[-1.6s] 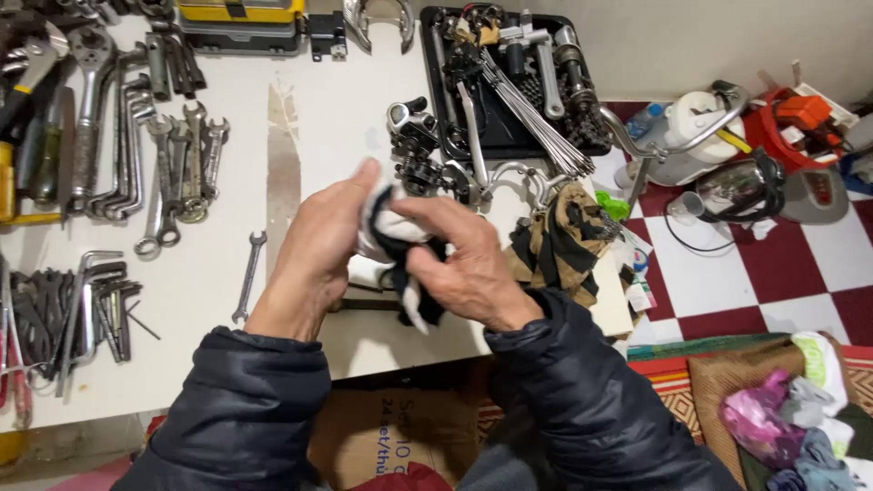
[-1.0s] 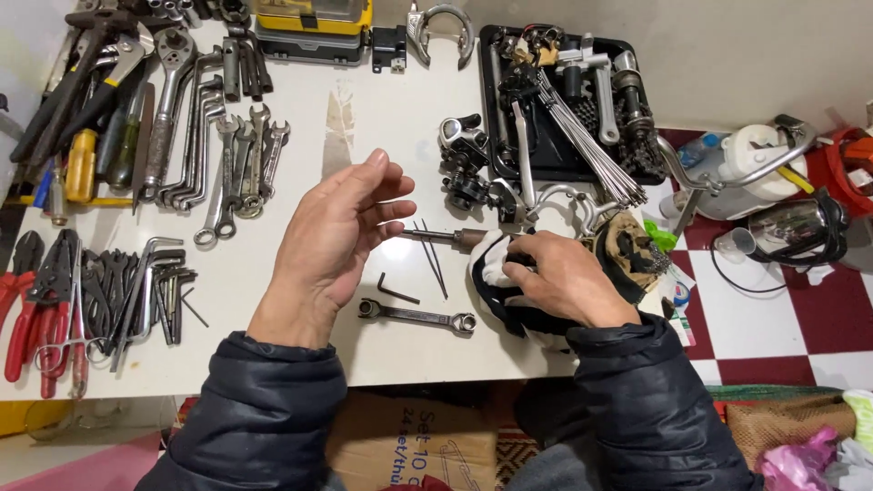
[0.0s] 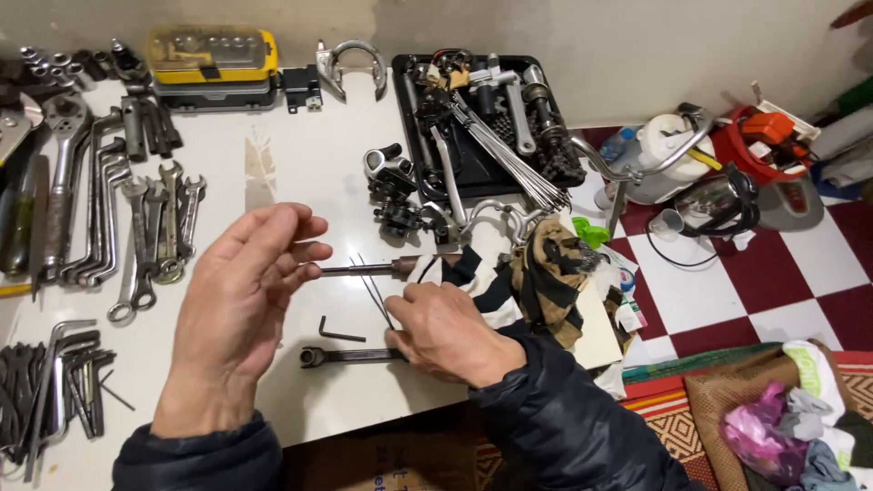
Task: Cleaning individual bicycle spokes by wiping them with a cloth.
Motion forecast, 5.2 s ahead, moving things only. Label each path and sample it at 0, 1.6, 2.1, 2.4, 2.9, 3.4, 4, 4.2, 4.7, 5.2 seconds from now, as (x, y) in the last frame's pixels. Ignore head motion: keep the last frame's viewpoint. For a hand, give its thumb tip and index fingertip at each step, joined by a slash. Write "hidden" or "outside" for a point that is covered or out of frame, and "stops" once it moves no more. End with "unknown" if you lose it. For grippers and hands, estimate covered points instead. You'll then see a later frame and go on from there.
banded bundle of bicycle spokes: (507, 161) (507, 161) (507, 161) (507, 161) (507, 161) (507, 161) (489, 144) (493, 144) (493, 145) (490, 159)
banded bundle of bicycle spokes: (516, 155) (516, 155) (516, 155) (516, 155) (516, 155) (516, 155) (495, 140) (499, 139) (499, 140) (499, 155)
left hand: (290, 214)/(306, 217) (276, 421)/(270, 423) unknown
right hand: (393, 331)/(406, 320) (389, 343)/(394, 324) (383, 352)/(389, 328) (380, 354)/(388, 331) (447, 238)/(451, 225) (509, 179)/(537, 172) (528, 191)/(536, 177) (536, 187)/(539, 175) (537, 189)/(539, 177) (509, 183)/(526, 178)

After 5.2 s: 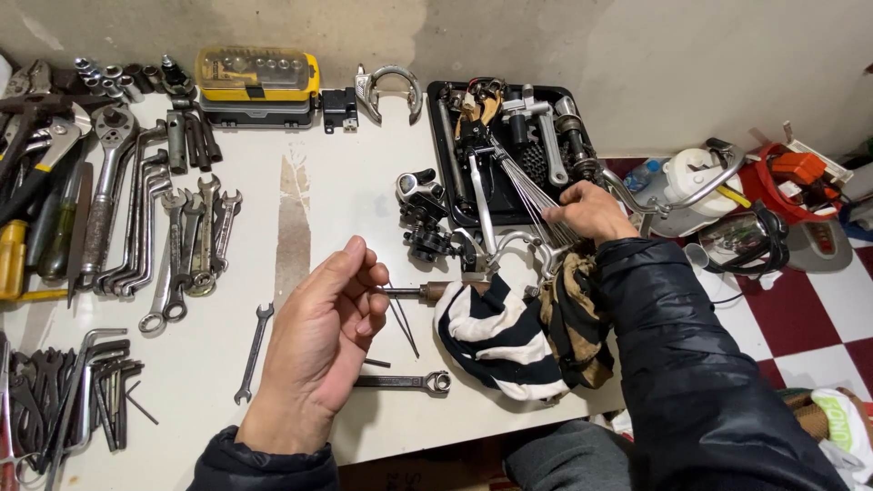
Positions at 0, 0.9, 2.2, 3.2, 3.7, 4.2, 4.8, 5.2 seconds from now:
banded bundle of bicycle spokes: (525, 188) (522, 182) (526, 180) (541, 168) (566, 178) (455, 258) (386, 295) (387, 286)
banded bundle of bicycle spokes: (535, 184) (531, 176) (536, 175) (548, 161) (573, 168) (459, 238) (397, 274) (427, 260)
left hand: (357, 242)/(369, 257) (358, 239)/(371, 255) (361, 244)/(375, 258) (359, 242)/(373, 259) (357, 240)/(370, 256) (418, 258)/(402, 258) (413, 264)/(404, 272) (406, 259)/(397, 250)
right hand: (544, 214)/(560, 209) (537, 204)/(550, 198) (534, 200)/(557, 191) (570, 203)/(578, 186) (566, 204)/(570, 196) (446, 283)/(453, 258) (399, 303)/(385, 296) (427, 294)/(414, 294)

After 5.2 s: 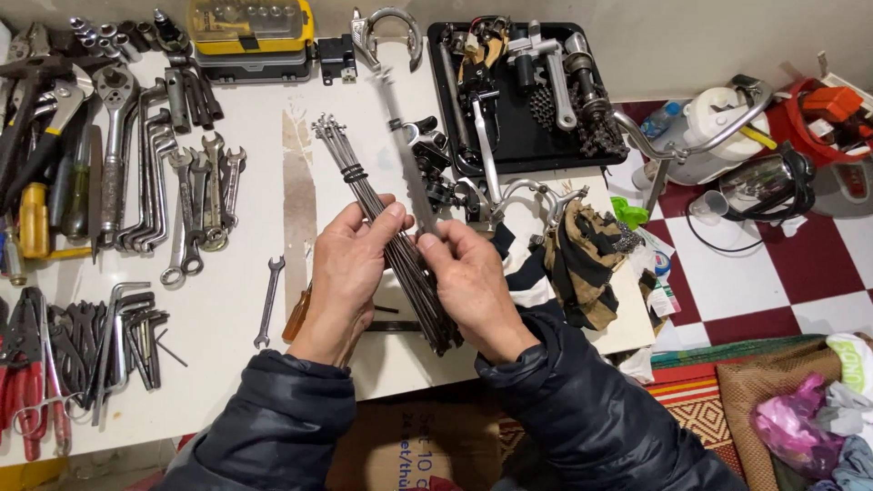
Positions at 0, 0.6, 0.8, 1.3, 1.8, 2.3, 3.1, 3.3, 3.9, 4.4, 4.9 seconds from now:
banded bundle of bicycle spokes: (385, 232) (355, 220) (357, 218) (349, 214) (343, 210) (331, 213) (314, 201) (311, 202) (321, 199) (320, 193) (289, 182)
banded bundle of bicycle spokes: (423, 205) (495, 160) (498, 174) (548, 164) (538, 161) (525, 169) (516, 168) (513, 169) (511, 173) (460, 189) (476, 192)
left hand: (401, 203)/(394, 196) (356, 175)/(353, 177) (358, 175)/(352, 172) (346, 166)/(330, 162) (335, 169)/(323, 163) (319, 182)/(306, 170) (306, 159)/(299, 140) (305, 162)/(313, 166) (331, 171)/(338, 172) (330, 169)/(340, 156) (305, 158)/(310, 131)
right hand: (424, 238)/(412, 239) (477, 198)/(471, 193) (483, 200)/(478, 195) (516, 186)/(520, 181) (504, 181)/(514, 181) (498, 180)/(505, 182) (479, 189)/(487, 186) (477, 190)/(484, 187) (476, 188)/(490, 190) (430, 228)/(426, 217) (440, 217)/(438, 215)

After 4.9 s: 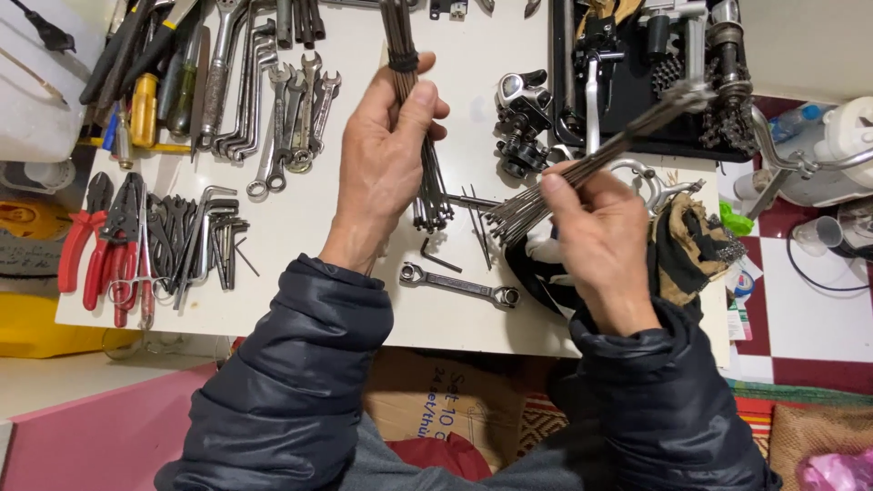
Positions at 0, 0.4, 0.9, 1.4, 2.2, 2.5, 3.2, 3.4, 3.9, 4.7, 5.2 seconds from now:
black and white striped cloth: (546, 270) (546, 270) (546, 270) (546, 270) (546, 270) (546, 270) (546, 270) (546, 270) (592, 266) (618, 255) (614, 249)
banded bundle of bicycle spokes: (413, 109) (360, 107) (335, 140) (335, 150) (346, 167) (346, 178) (345, 209) stops
banded bundle of bicycle spokes: (593, 161) (635, 157) (620, 158) (614, 160) (610, 162) (636, 156) (698, 145) (719, 148) (648, 171) (739, 160) (718, 158)
wooden-handled metal tool: (475, 203) (475, 203) (475, 203) (475, 203) (475, 203) (475, 203) (483, 212) (484, 217) (454, 211) (445, 224) (451, 214)
thin black tweezers: (480, 230) (480, 230) (480, 230) (480, 230) (480, 230) (480, 230) (480, 230) (490, 251) (480, 244) (461, 252) (437, 236)
orange-handled screwdriver: hidden (376, 236) (376, 236) (376, 236) (376, 236) (376, 236) (376, 236) (376, 236) (377, 212) (375, 213) (375, 234)
left hand: (424, 88)/(431, 59) (392, 88)/(398, 69) (364, 112)/(335, 99) (368, 127)/(341, 118) (349, 179)/(348, 164) (352, 186)/(350, 160) (467, 213)/(477, 215) (459, 215)/(470, 217) (437, 206)/(444, 209) (441, 214)/(440, 209) (526, 321)/(511, 260)
right hand: (544, 182)/(541, 180) (585, 156)/(583, 173) (584, 155)/(581, 159) (581, 157)/(577, 158) (556, 164)/(552, 152) (579, 158)/(575, 148) (664, 134)/(660, 129) (684, 135)/(676, 132) (610, 192)/(613, 187) (718, 147)/(708, 150) (706, 140)/(696, 147)

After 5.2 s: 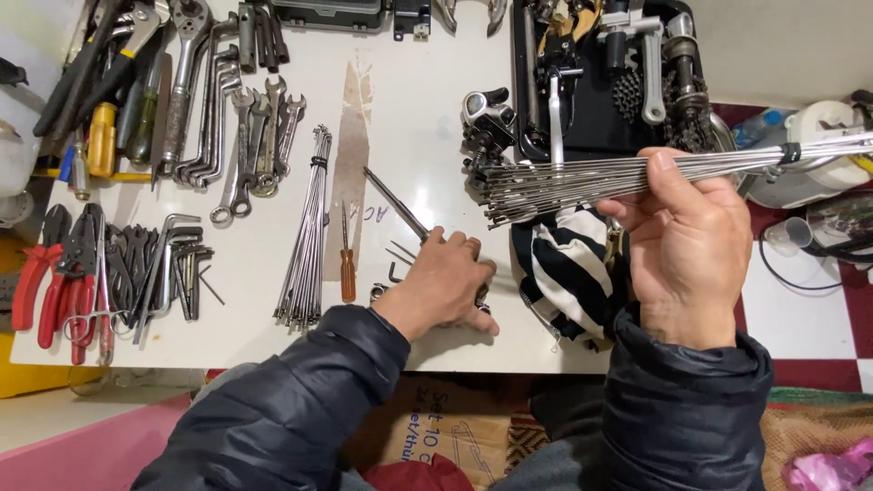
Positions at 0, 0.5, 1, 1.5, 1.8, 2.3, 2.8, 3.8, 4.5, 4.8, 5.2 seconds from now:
banded bundle of bicycle spokes: (668, 172) (661, 174) (656, 168) (508, 223) (492, 161) (549, 161) (552, 159) (458, 191) (526, 224) stops
wooden-handled metal tool: (420, 232) (405, 241) (389, 239) (393, 225) stops
double-ended ratchet wrench: (430, 304) (394, 311) (387, 317) stops
small black hex key: (396, 276) (393, 279) (374, 283) stops
thin black tweezers: (405, 255) (395, 260) (376, 263) stops
left hand: (500, 336)/(485, 275) (467, 327)/(455, 294) (471, 315)/(445, 292) (536, 247)/(534, 264) (516, 238)/(515, 232) (524, 281)/(530, 264) (519, 278)/(519, 256) (454, 205)/(454, 211) (520, 245)/(527, 241) (523, 244)/(527, 230) (525, 242)/(522, 219)
right hand: (656, 155)/(647, 162) (662, 158)/(651, 162) (646, 158)/(636, 150) (504, 215)/(497, 195) (560, 179)/(560, 136) (516, 196)/(525, 170) (527, 193)/(527, 163) (520, 184)/(529, 172) (584, 167)/(586, 151) (574, 170)/(571, 160) (542, 185)/(549, 183)

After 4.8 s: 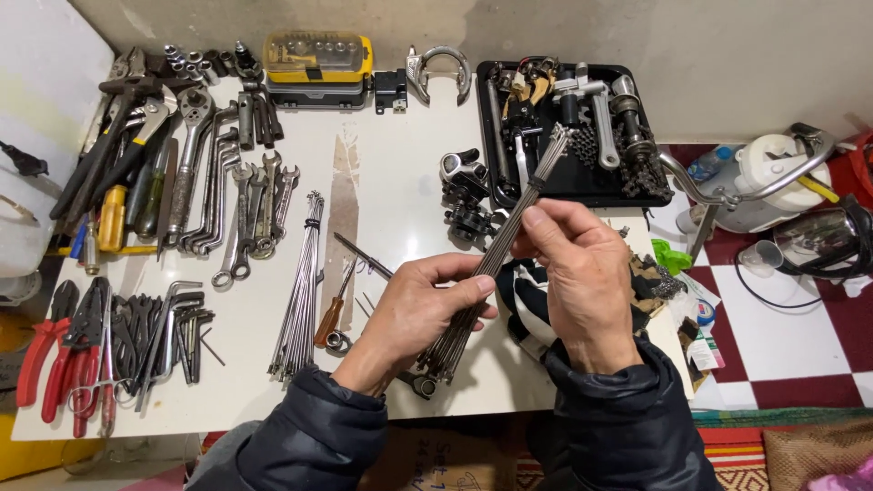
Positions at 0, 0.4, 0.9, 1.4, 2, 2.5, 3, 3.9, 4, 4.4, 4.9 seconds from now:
banded bundle of bicycle spokes: (494, 256) (494, 260) (484, 262) (472, 262) (451, 263) (447, 260) (430, 267) (427, 271) (425, 271) (421, 275) (417, 276)
left hand: (492, 280)/(497, 268) (494, 278)/(491, 258) (475, 258)/(475, 262) (479, 256)/(482, 234) (476, 252)/(474, 223) (472, 242)/(469, 229) (472, 247)/(460, 232) (466, 250)/(459, 234) (466, 250)/(459, 235) (463, 251)/(460, 241) (459, 247)/(460, 255)
right hand: (529, 213)/(526, 204) (502, 227)/(509, 225) (493, 233)/(502, 231) (483, 233)/(491, 233) (507, 219)/(509, 212) (495, 219)/(498, 215) (496, 230)/(492, 226) (488, 235)/(493, 230) (491, 233)/(492, 230) (495, 234)/(495, 236) (495, 234)/(495, 240)

